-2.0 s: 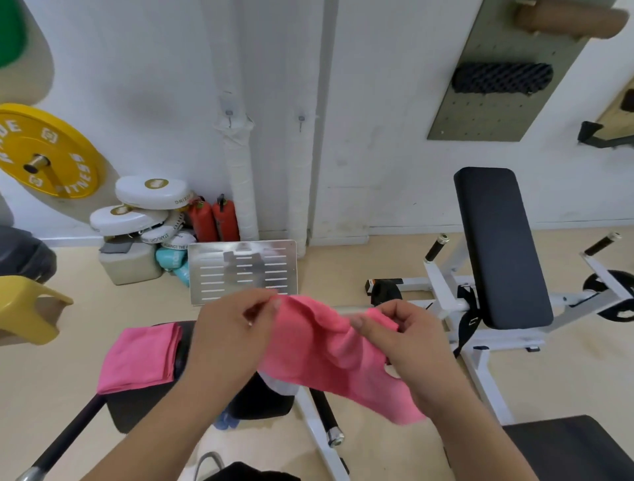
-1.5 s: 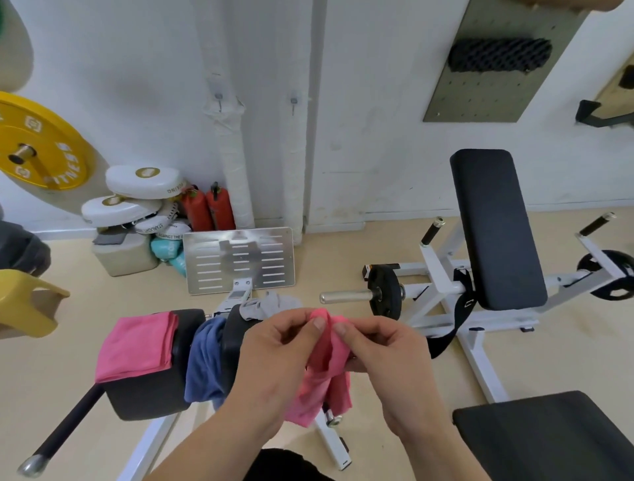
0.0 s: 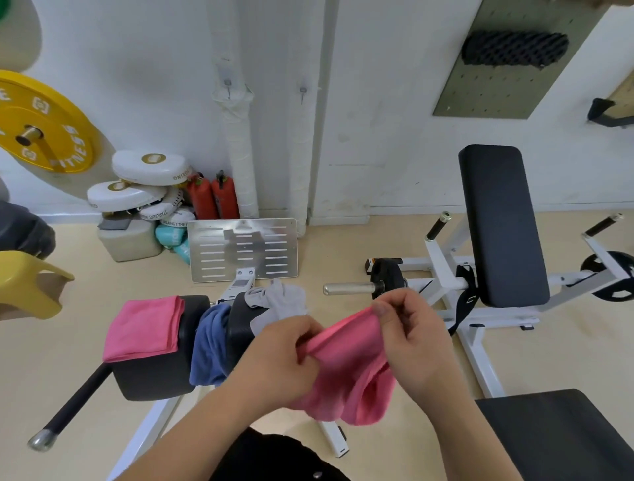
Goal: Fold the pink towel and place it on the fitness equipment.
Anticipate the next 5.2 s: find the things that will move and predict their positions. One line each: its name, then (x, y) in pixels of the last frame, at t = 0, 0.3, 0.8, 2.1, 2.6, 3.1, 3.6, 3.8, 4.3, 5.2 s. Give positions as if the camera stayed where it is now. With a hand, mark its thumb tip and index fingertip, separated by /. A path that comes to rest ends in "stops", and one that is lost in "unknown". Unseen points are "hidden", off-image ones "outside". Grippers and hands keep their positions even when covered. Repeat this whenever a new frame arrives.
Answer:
pink towel: (347, 367) (354, 336) (351, 336) (265, 325) (238, 261) (239, 230) (202, 227) (157, 218) (201, 229) (197, 234)
left hand: (304, 361)/(325, 347) (291, 348)/(306, 339) (297, 339)/(297, 319) (245, 252)/(250, 251) (199, 211)/(200, 215) (174, 195)/(184, 189) (200, 173)/(205, 180) (195, 160)/(208, 167) (186, 258)/(182, 257) (137, 206)/(132, 209)
right hand: (379, 302)/(375, 307) (425, 277)/(419, 282) (382, 279)/(376, 280) (325, 326)/(326, 318) (322, 251)/(331, 259) (321, 222)/(315, 212) (274, 219)/(270, 200) (187, 171)/(193, 170) (238, 156)/(234, 170) (281, 213)/(279, 227)

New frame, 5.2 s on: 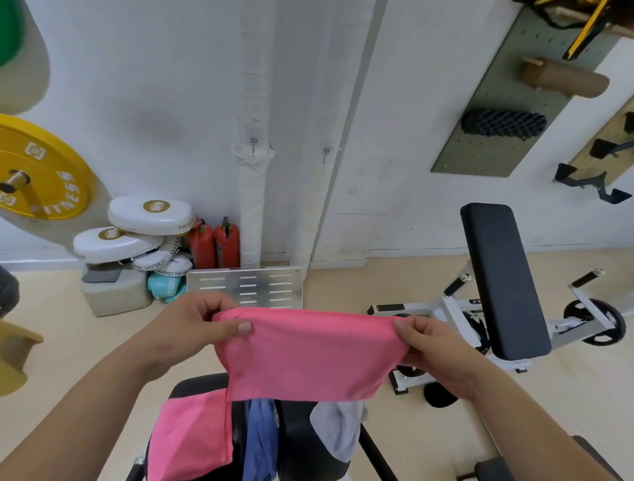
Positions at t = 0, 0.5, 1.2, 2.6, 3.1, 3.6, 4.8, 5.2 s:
pink towel: (312, 354) (318, 342) (360, 342) (308, 394) (301, 384) (309, 392) (279, 376) (242, 419)
left hand: (256, 330)/(242, 329) (254, 329)/(245, 323) (261, 308)/(269, 307) (310, 372)/(312, 354) (308, 369)/(312, 334) (278, 354)/(295, 332) (225, 317)/(231, 316) (236, 375)/(237, 393)
right hand: (393, 323)/(383, 333) (408, 308)/(405, 314) (439, 303)/(441, 309) (315, 371)/(314, 375) (322, 373)/(308, 374) (345, 378)/(338, 362) (356, 398)/(347, 387) (278, 387)/(279, 387)

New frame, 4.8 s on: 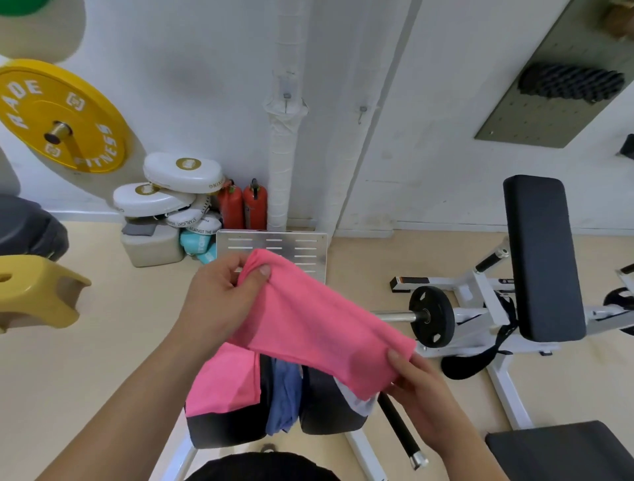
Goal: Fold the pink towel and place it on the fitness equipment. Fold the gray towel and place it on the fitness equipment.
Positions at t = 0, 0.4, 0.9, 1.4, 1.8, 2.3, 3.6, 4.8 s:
pink towel: (317, 325) (292, 366) (259, 347) (236, 381) (228, 372) (231, 374) (231, 380) (231, 380)
gray towel: (357, 400) (357, 400) (357, 400) (357, 400) (357, 400) (357, 400) (427, 374) outside
left hand: (262, 267)/(267, 266) (270, 324)/(270, 341) (263, 370)/(277, 341) (222, 366)/(222, 368) (196, 382)/(196, 374) (218, 425)/(222, 385) (387, 375)/(396, 386) (541, 372)/(541, 380)
right hand: (386, 357)/(376, 346) (309, 339)/(310, 340) (273, 326)/(270, 337) (259, 330)/(254, 343) (247, 371)/(246, 351) (266, 376)/(267, 377) (420, 363)/(423, 369) (528, 443)/(526, 432)

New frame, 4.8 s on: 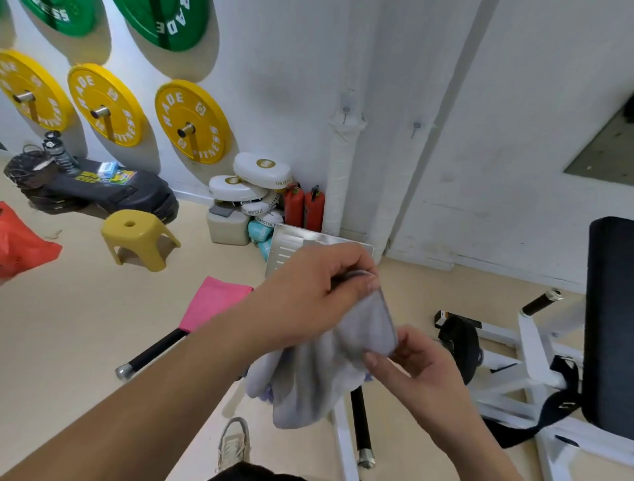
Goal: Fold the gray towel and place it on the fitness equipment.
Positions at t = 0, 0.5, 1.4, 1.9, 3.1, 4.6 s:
gray towel: (327, 357) (393, 390) (406, 372) (390, 377) (387, 398) (349, 372)
left hand: (371, 279)/(371, 288) (388, 321)/(407, 319) (377, 322)/(387, 323) (373, 318)/(384, 314) (389, 347)/(397, 350) (320, 290)/(337, 287)
right hand: (363, 355)/(375, 356) (411, 326)/(406, 329) (409, 346)/(404, 357) (414, 357)/(421, 361) (403, 348)/(385, 356) (404, 376)/(385, 366)

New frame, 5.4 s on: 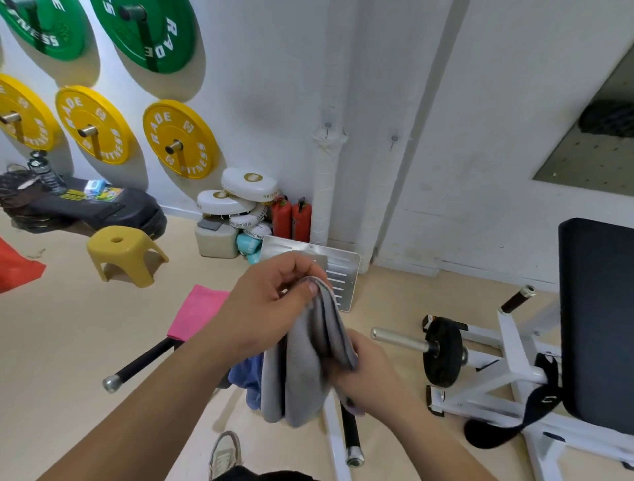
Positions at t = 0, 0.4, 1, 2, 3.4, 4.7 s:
gray towel: (305, 355) (328, 347) (370, 323) (335, 326) (219, 223) (244, 245)
left hand: (310, 283)/(325, 283) (293, 272)/(305, 266) (281, 275)/(290, 277) (336, 336)/(341, 316) (238, 190)/(241, 189) (239, 256)/(242, 248)
right hand: (333, 362)/(322, 349) (399, 368)/(391, 356) (450, 301)/(449, 316) (344, 337)/(327, 327) (261, 249)/(259, 263) (291, 261)/(292, 258)

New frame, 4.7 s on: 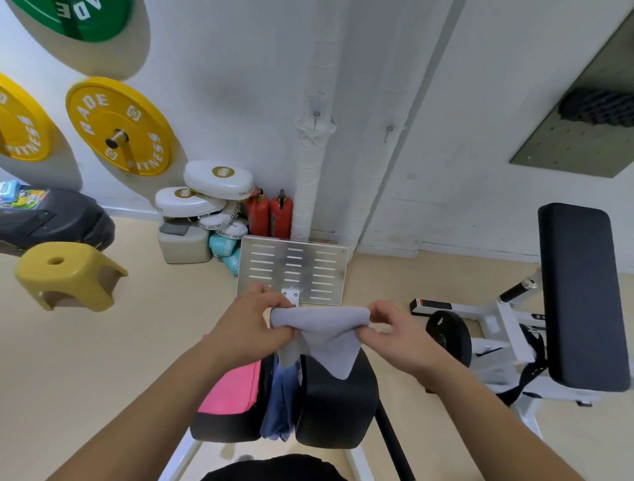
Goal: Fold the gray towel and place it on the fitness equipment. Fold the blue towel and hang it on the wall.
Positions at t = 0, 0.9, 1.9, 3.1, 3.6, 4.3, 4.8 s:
gray towel: (322, 334) (254, 383) (236, 375) (196, 359) stops
blue towel: (338, 362) (338, 362) (338, 362) (338, 362) (338, 362) (338, 362) (372, 379)
left hand: (292, 328)/(295, 317) (214, 384)/(220, 354) (192, 368)/(201, 343) (432, 407)/(421, 382) (424, 375)/(416, 363) (362, 386)/(354, 373) (372, 374)/(370, 369)
right hand: (359, 327)/(357, 320) (257, 369)/(273, 339) (247, 370)/(255, 366) (471, 403)/(467, 409) (451, 381)/(449, 386) (396, 374)/(394, 377) (400, 374)/(398, 378)

